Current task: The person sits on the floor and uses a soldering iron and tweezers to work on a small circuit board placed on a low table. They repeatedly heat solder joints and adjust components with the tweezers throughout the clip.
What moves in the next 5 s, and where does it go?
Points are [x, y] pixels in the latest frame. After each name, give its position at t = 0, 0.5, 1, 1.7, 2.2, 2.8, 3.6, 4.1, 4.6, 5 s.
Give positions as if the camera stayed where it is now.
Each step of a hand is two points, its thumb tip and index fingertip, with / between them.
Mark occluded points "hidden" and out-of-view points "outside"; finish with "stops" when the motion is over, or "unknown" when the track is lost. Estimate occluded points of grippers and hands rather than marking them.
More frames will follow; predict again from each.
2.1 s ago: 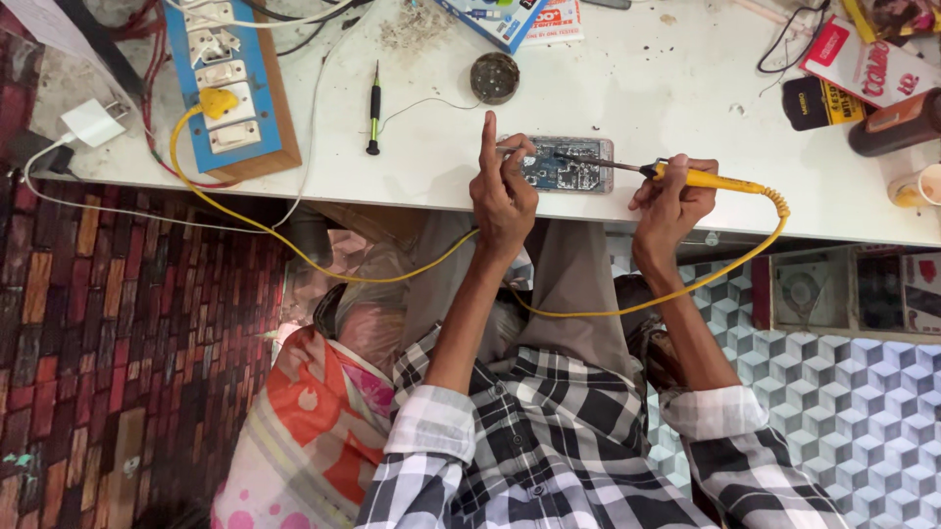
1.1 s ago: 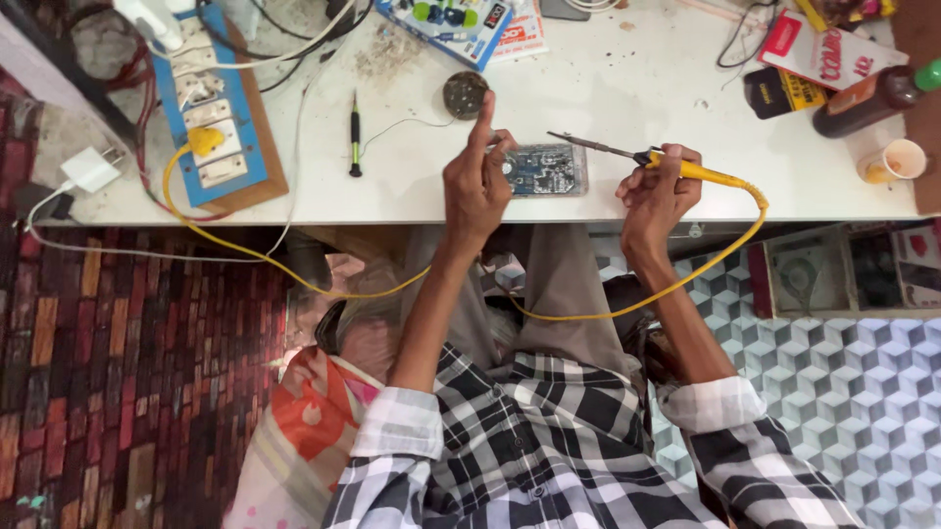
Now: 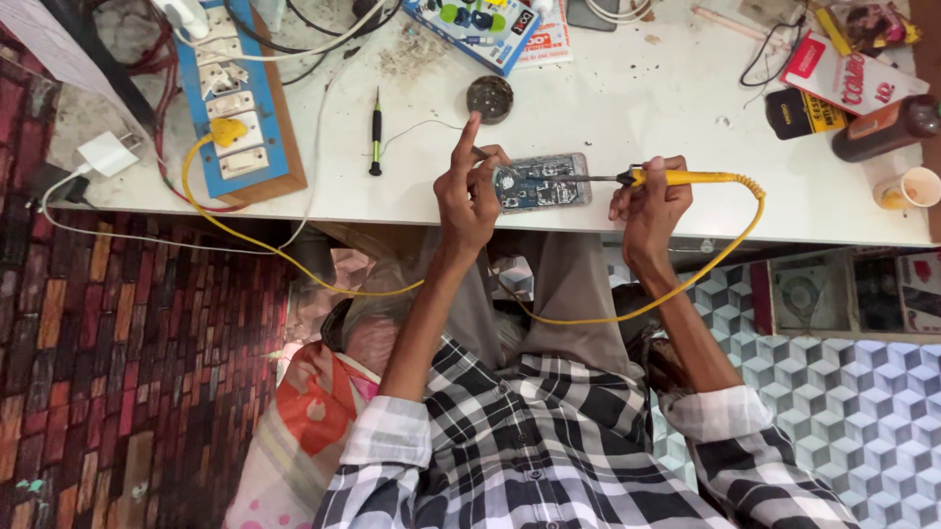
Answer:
metal tweezers: [485, 156] [481, 154] [426, 166] [428, 128] [425, 118] [426, 147] [428, 162] [403, 205] [428, 162] [438, 156]
left hand: [489, 156]/[472, 110] [484, 153]/[464, 111] [413, 168]/[375, 143] [417, 131]/[419, 122] [420, 119]/[425, 113] [415, 147]/[411, 143] [405, 158]/[408, 152] [372, 190]/[386, 186] [418, 144]/[430, 135] [435, 155]/[434, 147]
right hand: [658, 161]/[649, 176] [654, 157]/[649, 164] [655, 156]/[648, 163] [641, 158]/[640, 164] [634, 157]/[638, 162] [638, 156]/[638, 160] [637, 156]/[638, 159] [647, 155]/[639, 165] stops

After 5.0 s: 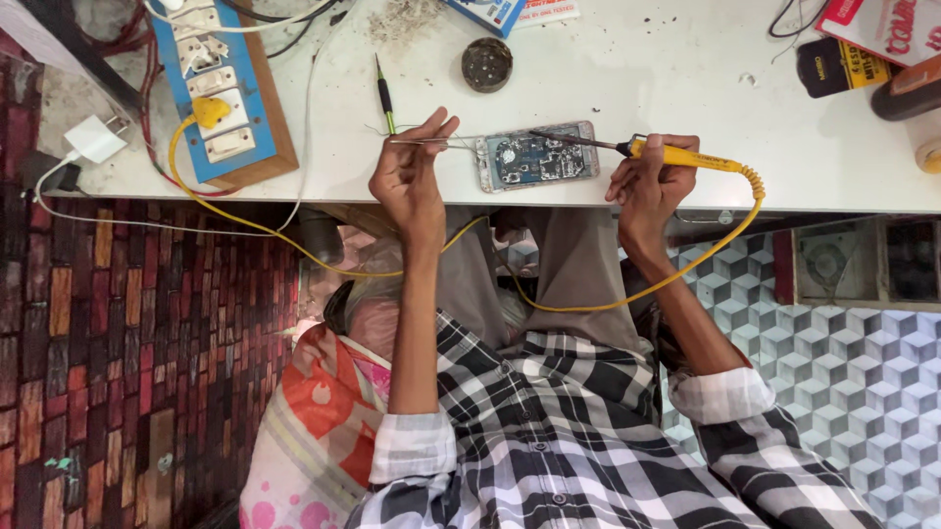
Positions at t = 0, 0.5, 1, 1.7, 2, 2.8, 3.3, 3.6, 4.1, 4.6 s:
metal tweezers: [435, 141] [421, 145] [438, 144] [435, 142] [427, 137] [435, 129] [437, 129] [438, 125] [446, 128] [458, 121]
left hand: [432, 140]/[431, 132] [401, 146]/[417, 142] [428, 139]/[435, 137] [422, 137]/[423, 134] [416, 124]/[419, 126] [423, 109]/[427, 106] [425, 108]/[431, 104] [426, 108]/[433, 106] [438, 109]/[443, 105] [448, 107]/[450, 104]

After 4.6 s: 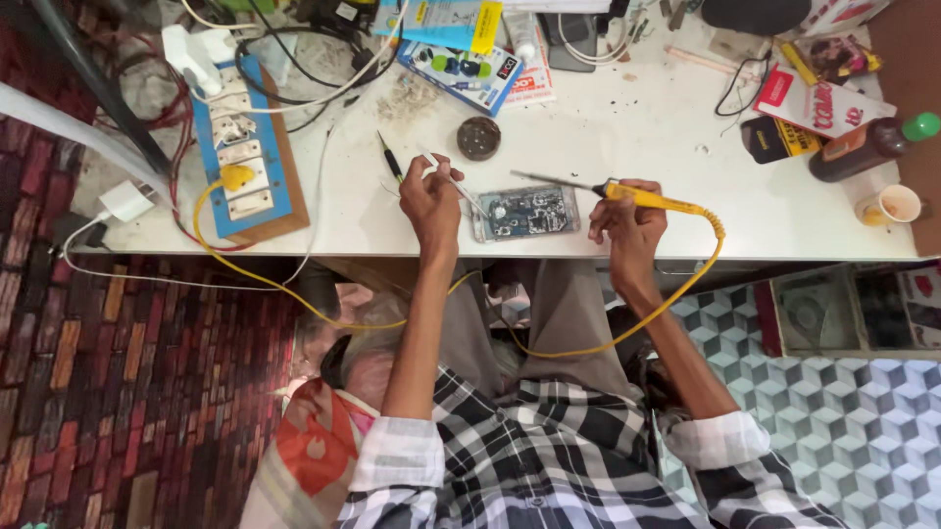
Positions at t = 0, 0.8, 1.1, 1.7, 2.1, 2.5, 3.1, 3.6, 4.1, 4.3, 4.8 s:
metal tweezers: [453, 182] [444, 177] [443, 175] [430, 182] [421, 177] [433, 180] [429, 185] [420, 183] [421, 192] stops
left hand: [444, 170]/[445, 168] [435, 160]/[436, 158] [435, 165]/[437, 160] [423, 166]/[423, 163] [414, 163]/[416, 158] [426, 161]/[429, 158] [423, 171]/[424, 170] [415, 173]/[416, 172] [414, 182]/[416, 178] [406, 186]/[408, 180] [414, 183]/[416, 182]

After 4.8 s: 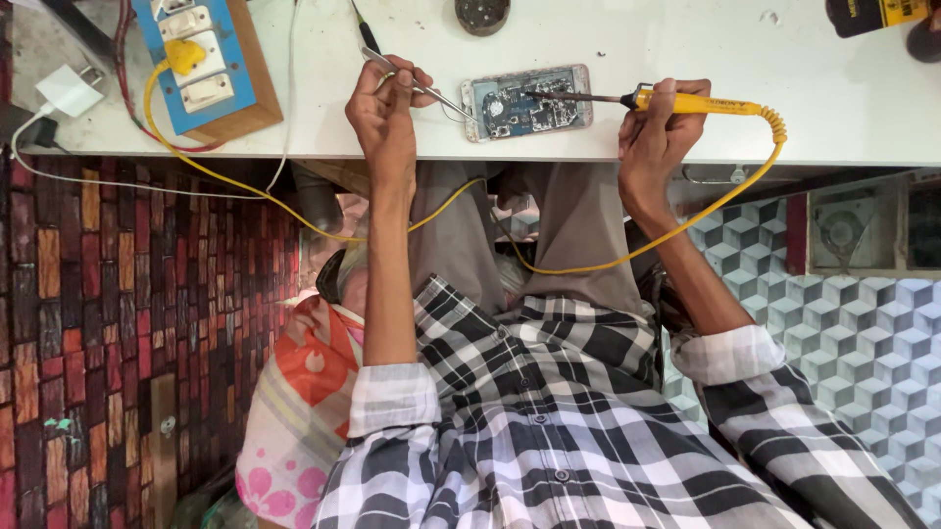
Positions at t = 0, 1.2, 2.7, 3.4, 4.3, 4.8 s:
metal tweezers: [416, 84] [448, 53] [442, 53] [441, 48] [451, 60] [452, 59]
left hand: [408, 69]/[412, 69] [429, 25]/[436, 21] [427, 30]/[436, 27] [427, 29]/[434, 22] [431, 32]/[436, 35] [432, 32]/[440, 35]

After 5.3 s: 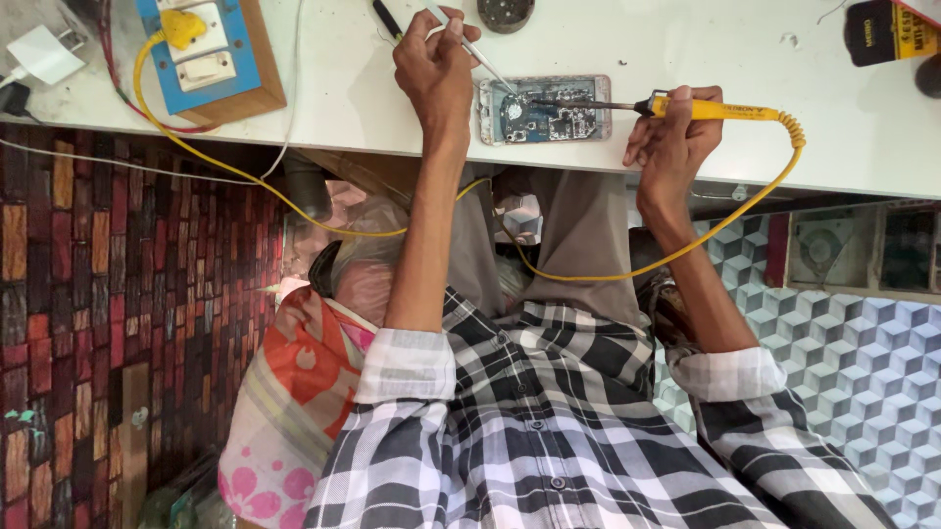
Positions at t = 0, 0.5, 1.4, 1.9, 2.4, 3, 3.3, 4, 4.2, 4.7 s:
yellow soldering iron: [665, 107] [670, 105] [670, 109] [664, 104] [662, 108] [667, 107] [672, 109] [677, 116] [680, 113] [679, 136]
metal tweezers: [469, 47] [466, 46] [466, 47] [458, 40] [458, 46] [451, 43] [453, 50] [460, 72] [469, 72] [466, 88]
left hand: [455, 21]/[464, 19] [455, 18]/[462, 14] [453, 21]/[462, 18] [444, 18]/[451, 17] [443, 21]/[450, 16] [432, 23]/[440, 18] [428, 31]/[437, 27] [449, 56]/[452, 51] [451, 60]/[455, 54] [453, 76]/[459, 76]
right hand: [687, 87]/[678, 104] [686, 84]/[675, 102] [689, 87]/[679, 104] [680, 84]/[669, 102] [681, 86]/[670, 104] [684, 86]/[677, 104] [692, 91]/[682, 106] [696, 98]/[688, 112] [697, 97]/[689, 110] [691, 124]/[681, 134]

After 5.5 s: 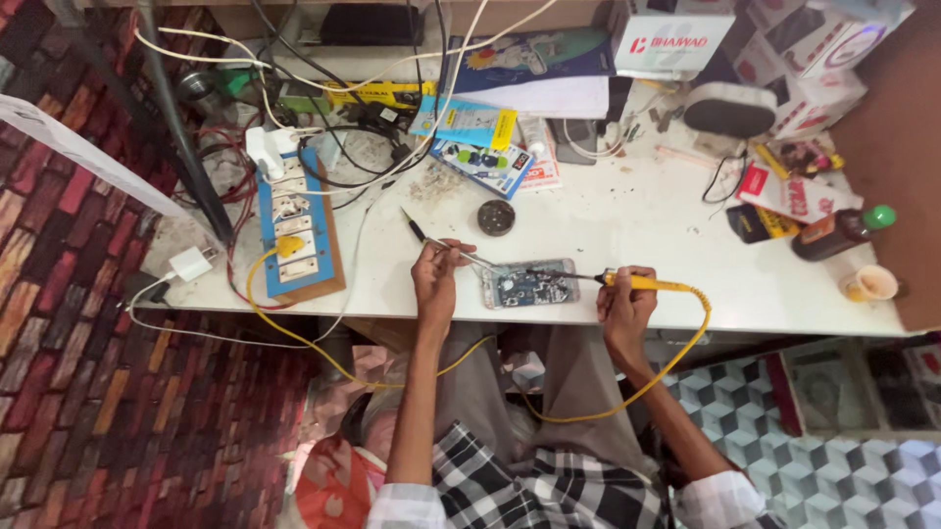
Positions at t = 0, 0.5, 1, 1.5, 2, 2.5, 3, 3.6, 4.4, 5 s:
yellow soldering iron: [620, 281] [622, 275] [623, 276] [617, 272] [618, 277] [609, 269] [609, 271] [601, 273] stops
right hand: [624, 268]/[619, 275] [631, 267]/[627, 276] [632, 266]/[627, 272] [624, 264]/[619, 268] [625, 265]/[620, 267] [620, 260]/[603, 265] [619, 261]/[611, 266] [610, 264]/[602, 266] stops

